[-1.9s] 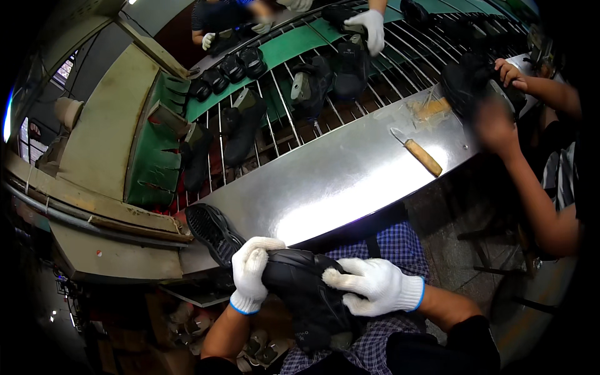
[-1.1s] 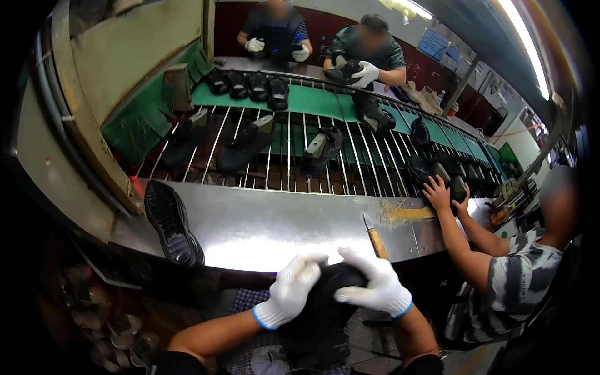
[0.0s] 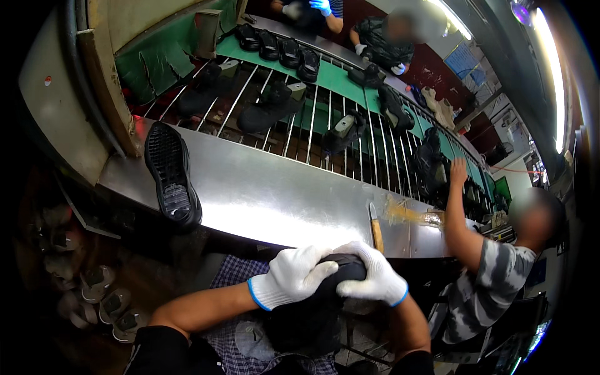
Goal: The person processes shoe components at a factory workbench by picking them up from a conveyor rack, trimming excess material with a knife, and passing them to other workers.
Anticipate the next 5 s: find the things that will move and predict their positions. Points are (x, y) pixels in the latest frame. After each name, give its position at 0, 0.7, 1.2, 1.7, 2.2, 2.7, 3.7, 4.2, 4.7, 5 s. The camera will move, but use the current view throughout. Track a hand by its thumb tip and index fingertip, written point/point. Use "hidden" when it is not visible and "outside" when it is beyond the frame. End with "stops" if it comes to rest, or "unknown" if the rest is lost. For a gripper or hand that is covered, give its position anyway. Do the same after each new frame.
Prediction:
black sneaker with blue-accented sole: (314, 302) (307, 298) (309, 298) (296, 285) (307, 303) (295, 283) (293, 285) (320, 262) (329, 222) (313, 235)
left hand: (333, 264)/(332, 252) (307, 280)/(329, 254) (272, 294)/(288, 276) (305, 236)/(312, 249) (311, 247)/(312, 259) (296, 336)/(298, 303) (289, 320)/(286, 260) (289, 292)/(296, 227) (335, 273)/(354, 247) (327, 292)/(348, 280)
right hand: (336, 291)/(337, 250) (336, 296)/(334, 256) (358, 278)/(379, 253) (291, 320)/(302, 289) (303, 347)/(315, 339) (296, 318)/(301, 316) (294, 322)/(305, 268) (318, 261)/(313, 228) (361, 239)/(372, 223) (339, 254)/(342, 240)

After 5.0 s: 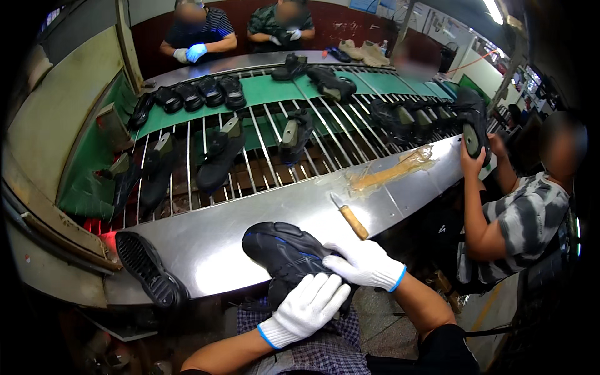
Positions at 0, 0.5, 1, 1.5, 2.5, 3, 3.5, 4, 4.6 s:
black sneaker with blue-accented sole: (292, 261) (225, 234) (278, 245) (275, 241) (235, 189) (296, 235) (282, 242) (274, 231) (266, 235)
wooden-handled knife: (350, 217) (346, 211) (269, 289) (269, 277) (263, 198) (360, 220) (321, 208) (284, 243) (289, 229)
left hand: (334, 304)/(345, 286) (182, 245)/(172, 239) (249, 282)/(225, 238) (252, 282)/(234, 235) (223, 237)/(185, 206) (316, 273)/(319, 244) (265, 263)/(257, 225) (262, 260)/(240, 221) (255, 261)/(239, 221)
right hand: (328, 263)/(326, 247) (348, 221)/(353, 208) (263, 288)/(255, 298) (269, 286)/(266, 282) (246, 210)/(249, 191) (339, 220)/(342, 210) (303, 215)/(316, 199) (276, 259)/(280, 253) (284, 235)/(298, 231)

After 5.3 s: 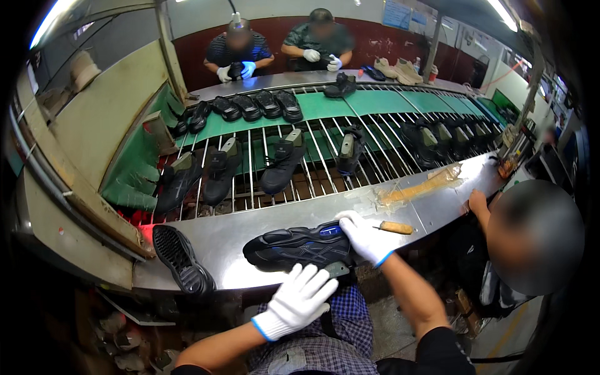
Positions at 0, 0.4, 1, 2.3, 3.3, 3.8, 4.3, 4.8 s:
black sneaker with blue-accented sole: (300, 250) (310, 221) (321, 261) (382, 167) hidden hidden hidden hidden
black rubber shoe sole: (182, 260) (182, 260) (182, 260) (182, 260) (175, 260) (192, 258) (302, 301) (302, 289)
black shoe upper on a last: (350, 151) (350, 151) (350, 151) (350, 145) (363, 139) (341, 303) (340, 320) (314, 324)
left hand: (320, 302)/(330, 277) (293, 255)/(279, 220) (294, 289)/(303, 252) (264, 265)/(318, 290) (164, 254)/(152, 244) (176, 224)/(171, 223) (302, 288)/(308, 268) (302, 330)/(295, 284)
right hand: (345, 221)/(346, 217) (329, 234)/(342, 206) (339, 263)/(312, 267) (334, 156)/(360, 145) (381, 129)/(375, 132) (396, 248)/(372, 240) (350, 304)/(331, 304) (327, 314)/(309, 312)

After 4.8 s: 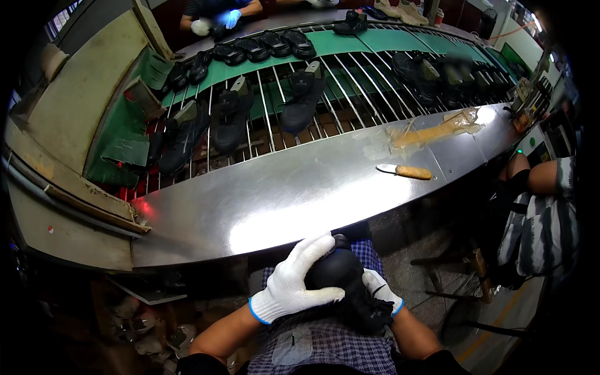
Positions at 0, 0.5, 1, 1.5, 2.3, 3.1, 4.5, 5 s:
black rubber shoe sole: (336, 244) (330, 247) (278, 251) (261, 263) (258, 274) (248, 273) (311, 256) (318, 253)
black shoe upper on a last: (349, 284) (344, 287) (288, 305) (289, 320) (277, 320) (263, 313) (233, 325) (230, 336)
left hand: (341, 295)/(329, 239) (328, 297)/(320, 250) (252, 264)/(240, 243) (258, 285)/(237, 248) (227, 283)/(232, 255) (209, 278)/(217, 254) (306, 261)/(291, 240) (312, 258)/(301, 250)
right hand: (362, 270)/(340, 270) (353, 274)/(333, 271) (312, 300)/(310, 277) (262, 256)/(250, 244) (292, 299)/(280, 262) (299, 306)/(268, 287) (328, 267)/(319, 228) (325, 276)/(310, 242)

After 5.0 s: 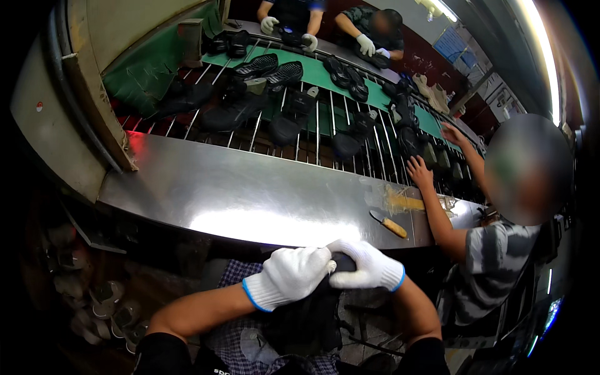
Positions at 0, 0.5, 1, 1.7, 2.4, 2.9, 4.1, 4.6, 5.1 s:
black rubber shoe sole: (336, 261) (325, 272) (336, 275) (319, 252) (318, 268) (302, 310) (286, 304) (290, 308) (300, 307)
black shoe upper on a last: (305, 314) (309, 314) (314, 319) (303, 301) (310, 300) (298, 291) (286, 274) (288, 295) (295, 287)
left hand: (330, 263)/(324, 254) (307, 292)/(320, 255) (308, 298)/(331, 271) (314, 266)/(305, 252) (236, 266)/(268, 266) (323, 246)/(321, 266) (285, 314)/(279, 287) (285, 318)/(275, 286) (301, 319)/(282, 280)
right hand: (332, 281)/(324, 251) (337, 300)/(332, 258) (342, 297)/(338, 261) (364, 242)/(350, 213) (388, 342)/(394, 275) (326, 317)/(338, 277) (283, 324)/(301, 289) (305, 333)/(296, 305) (317, 318)/(297, 263)

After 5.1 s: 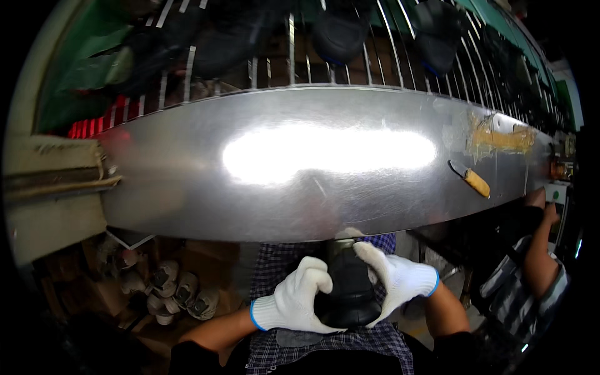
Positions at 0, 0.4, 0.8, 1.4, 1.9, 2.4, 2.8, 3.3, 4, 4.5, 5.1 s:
wooden-handled knife: (471, 179) (471, 179) (471, 172) (472, 162) (472, 154) (327, 265) (294, 261) (305, 236) (394, 191) (433, 186) hidden
black rubber shoe sole: (347, 314) (359, 243) (478, 189) (452, 195) (269, 117) (308, 143) (305, 137) (299, 138) (272, 144) (241, 120) (324, 43)
black shoe upper on a last: (347, 277) (351, 273) (450, 254) (430, 234) (252, 182) (305, 202) (307, 191) (301, 190) (276, 201) (249, 176) (278, 130)
left hand: (347, 321)/(329, 283) (330, 299)/(347, 233) (449, 315)/(475, 306) (452, 290)/(488, 282) (205, 212)/(163, 174) (278, 251)/(234, 205) (266, 223)/(245, 153) (270, 234)/(247, 166) (226, 247)/(168, 225) (215, 215)/(171, 175) (254, 136)/(178, 44)
right hand: (364, 322)/(351, 248) (355, 283)/(348, 235) (521, 261)/(521, 178) (490, 240)/(507, 187) (470, 175)/(477, 158) (324, 280)/(309, 266) (277, 261)/(270, 262) (294, 241)/(288, 231) (379, 189)/(389, 165) (317, 193)/(333, 115) (344, 129)/(332, 72)

